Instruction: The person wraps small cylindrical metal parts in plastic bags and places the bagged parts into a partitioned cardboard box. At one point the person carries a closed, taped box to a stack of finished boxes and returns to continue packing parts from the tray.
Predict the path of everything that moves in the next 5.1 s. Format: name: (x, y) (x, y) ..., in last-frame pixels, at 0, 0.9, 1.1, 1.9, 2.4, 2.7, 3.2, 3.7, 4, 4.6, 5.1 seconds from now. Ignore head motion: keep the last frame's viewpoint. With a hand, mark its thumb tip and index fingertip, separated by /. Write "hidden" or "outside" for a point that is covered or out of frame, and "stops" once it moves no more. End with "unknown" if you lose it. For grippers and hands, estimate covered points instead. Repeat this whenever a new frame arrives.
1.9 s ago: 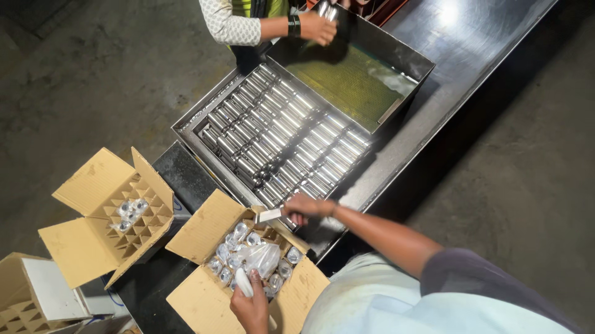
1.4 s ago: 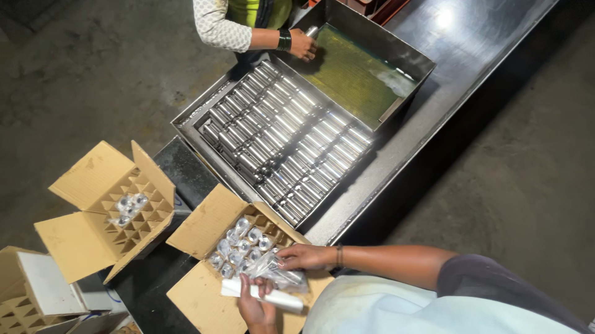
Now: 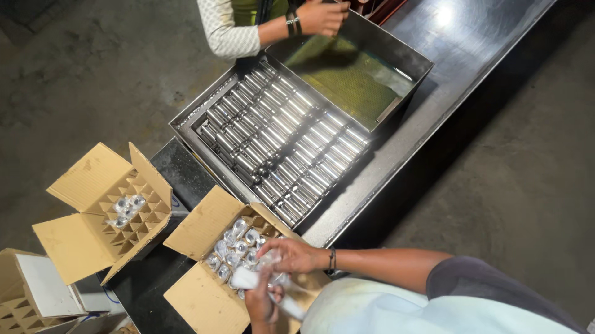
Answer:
white bundle of plastic bags: (263, 289) (251, 273) (248, 279) (258, 310) (257, 306) (261, 306) (269, 289) (260, 277) (253, 284) (250, 283) (260, 278)
shiny metal cylinder: hidden (287, 214) (273, 254) (253, 223) (263, 225) (252, 213) hidden hidden hidden hidden hidden
shiny metal cylinder: hidden hidden hidden hidden hidden hidden hidden hidden hidden (314, 186) (273, 262)
clear plastic bag: (271, 264) (267, 253) (258, 250) (251, 224) hidden hidden hidden hidden hidden hidden hidden
clear plastic bag: hidden hidden hidden hidden hidden hidden (255, 260) (273, 255) (265, 258) (261, 260) (237, 275)
left hand: (271, 270)/(271, 273) (260, 264)/(264, 274) (262, 267)/(267, 268) (241, 288)/(248, 292) (240, 286)/(247, 290) (245, 290)/(249, 282) (253, 277)/(252, 265) (271, 272)/(269, 275) (263, 278)/(258, 279) (256, 273)/(257, 274) (265, 272)/(268, 270)
right hand: (275, 270)/(261, 256) (298, 208)/(299, 218) (285, 249)/(282, 250) (261, 224)/(259, 222) (274, 235)/(278, 236) (267, 233)/(255, 216) (259, 260)/(268, 260) (286, 263)/(276, 236) (311, 193)/(320, 169) (310, 191)/(328, 196) (276, 279)/(269, 256)

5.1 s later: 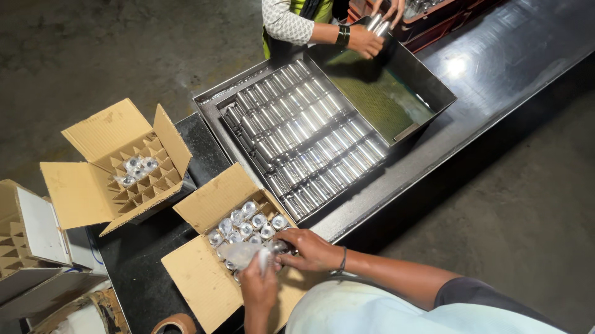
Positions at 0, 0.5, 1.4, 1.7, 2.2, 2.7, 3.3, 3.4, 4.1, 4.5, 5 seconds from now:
white bundle of plastic bags: (263, 262) (283, 258) (249, 295) (250, 305) (242, 299) (240, 265) (259, 264) (254, 272) (226, 292) (237, 283) (243, 270)
shiny metal cylinder: (280, 247) (277, 244) (253, 221) (263, 206) hidden hidden hidden hidden hidden hidden hidden
shiny metal cylinder: hidden hidden hidden hidden hidden hidden hidden hidden hidden (320, 192) (273, 254)
clear plastic bag: (242, 253) (255, 246) (249, 221) (261, 208) hidden hidden hidden hidden hidden hidden hidden
clear plastic bag: hidden hidden hidden hidden hidden (264, 264) (273, 257) (268, 259) (242, 271) (246, 255) (246, 233)
left hand: (269, 256)/(271, 255) (284, 265)/(280, 254) (236, 271)/(243, 276) (237, 279)/(242, 285) (238, 280)/(239, 269) (252, 264)/(251, 263) (273, 266)/(273, 265) (267, 272)/(261, 272) (237, 289)/(228, 292) (247, 272)/(244, 281) (258, 265)/(257, 263)
right hand: (280, 263)/(276, 241) (286, 247)/(281, 241) (272, 227)/(268, 210) (280, 226)/(272, 222) (251, 247)/(248, 237) (269, 260)/(268, 243) (277, 261)/(264, 245) (277, 261)/(264, 246) (293, 259)/(289, 243) (311, 198)/(318, 200) (288, 246)/(287, 256)

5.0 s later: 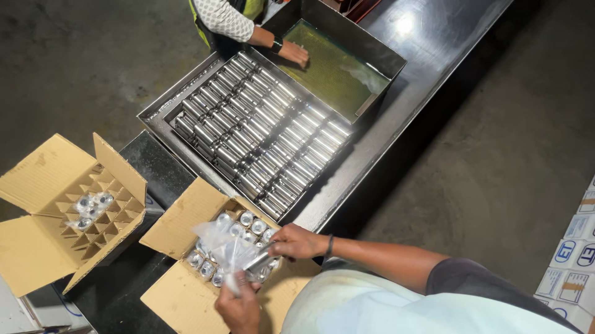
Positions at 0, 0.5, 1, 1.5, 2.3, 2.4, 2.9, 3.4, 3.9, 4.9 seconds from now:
partitioned cardboard box: (231, 252) (231, 252) (231, 252) (231, 252) (239, 289) (239, 289) (247, 290) (255, 286) (249, 289) (253, 282)
brown tape roll: outside outside outside outside outside outside outside outside outside (250, 282)
white bundle of plastic bags: (232, 283) (244, 306) outside outside outside (187, 327) (207, 307) (232, 309) (257, 308) (265, 318)
shiny metal cylinder: (258, 259) (277, 277) (268, 240) hidden hidden hidden hidden hidden hidden hidden
clear plastic bag: (226, 245) (264, 278) (245, 255) hidden hidden hidden hidden hidden hidden hidden
left hand: (246, 274)/(245, 272) (237, 288)/(241, 289) (232, 311)/(243, 317) (263, 328)/(256, 331) (225, 329)/outside (223, 319)/(166, 329) (222, 307)/(195, 295) (245, 279)/(226, 267) (267, 290)/(246, 277) (281, 291)/(261, 281)
right hand: (272, 247)/(274, 257) (267, 267)/(261, 266) (269, 252)/(260, 235) (273, 201)/(275, 205) (279, 291)/(282, 264) (266, 270)/(266, 226) (269, 305)/(251, 270) (303, 240)/(298, 234) (266, 279)/(239, 253) (261, 293)/(250, 274)

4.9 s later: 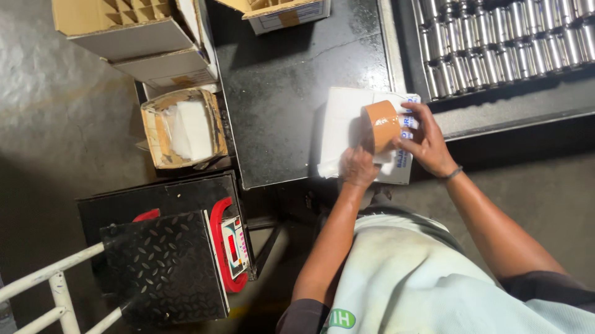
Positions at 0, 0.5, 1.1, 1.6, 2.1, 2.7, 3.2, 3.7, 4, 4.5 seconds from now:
partitioned cardboard box: (367, 135) (367, 136) (366, 139) (372, 134) (372, 134) (372, 134) (387, 145) (285, 203) (191, 253) (175, 261)
brown tape roll: (382, 127) (381, 81) (359, 207) (348, 185) (356, 198) (275, 152) (274, 148) (274, 148) (274, 148) hidden
white bundle of plastic bags: (355, 169) (354, 165) (355, 214) (333, 211) (315, 210) (316, 196) (364, 225) (268, 278) (212, 309) outside
left hand: (382, 160)/(375, 138) (387, 152)/(358, 140) (374, 202)/(361, 188) (365, 184)/(352, 185) (326, 211)/(321, 209) (323, 182)/(324, 185) (356, 184)/(352, 181) (310, 255)/(291, 249) (224, 300)/(210, 302) (170, 325)/(167, 325)
right hand: (394, 140)/(396, 117) (369, 88)/(367, 76) (328, 104)/(347, 96) (341, 175)/(346, 170) (342, 193)/(347, 187) (299, 161)/(295, 152) (402, 90)/(383, 94) (254, 146)/(248, 157) (147, 202)/(156, 207) (141, 205)/(148, 208)

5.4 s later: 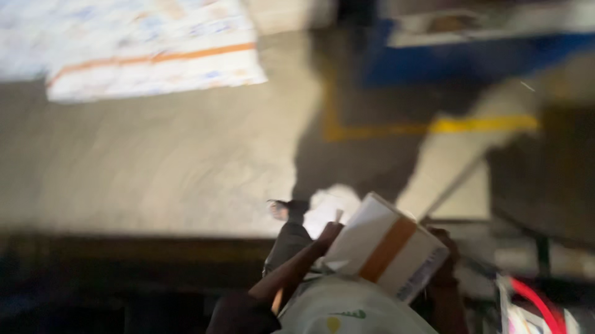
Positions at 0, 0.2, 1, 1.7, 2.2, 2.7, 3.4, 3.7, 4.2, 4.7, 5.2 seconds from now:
partitioned cardboard box: (386, 252) (280, 213) (51, 125) outside outside outside outside hidden hidden hidden hidden
white bundle of plastic bags: (337, 218) (242, 216) (74, 176) (16, 144) outside (13, 110) hidden hidden hidden hidden (366, 187)
left hand: (351, 232)/(352, 225) (264, 222)/(264, 219) (73, 167)/(83, 163) outside outside (8, 102)/(14, 104) (38, 138)/(51, 139) (96, 134)/(106, 134) (171, 189)/(178, 187) (257, 172)/(260, 171) (358, 204)/(359, 203)
right hand: (446, 229)/(436, 221) (302, 169)/(295, 170) (35, 90)/(38, 104) outside outside outside outside (9, 146)/(15, 147) (90, 205)/(89, 200) (234, 266)/(236, 264) (278, 302)/(278, 299)

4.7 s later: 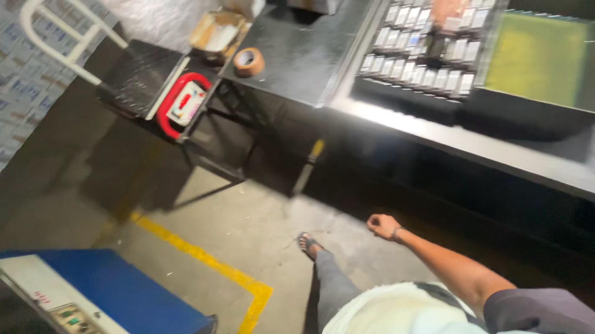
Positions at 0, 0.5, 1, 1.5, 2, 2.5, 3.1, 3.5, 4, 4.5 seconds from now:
partitioned cardboard box: (314, 6) (314, 6) (314, 6) (322, 7) (312, 80) (312, 77) (322, 69) (320, 57) stops
white bundle of plastic bags: hidden (229, 231) (239, 181) (240, 116) (279, 98) (288, 106) (296, 91) (294, 98) (321, 84) (300, 71)
left hand: (313, 301)/(312, 301) (243, 221)/(243, 221) (256, 162)/(256, 165) (252, 116)/(256, 107) (282, 101)/(285, 92) (282, 104)/(290, 100) (299, 96)/(298, 92) (306, 86)/(314, 89) (324, 85)/(322, 89) (305, 74)/(299, 79)
right hand: (362, 223)/(363, 224) (337, 176)/(338, 178) outside (329, 43)/(334, 36) (319, 123)/(326, 110) (313, 122)/(324, 114) (324, 119)/(336, 115) (322, 82)/(326, 83) (328, 78)/(339, 69) (362, 98)/(379, 96)

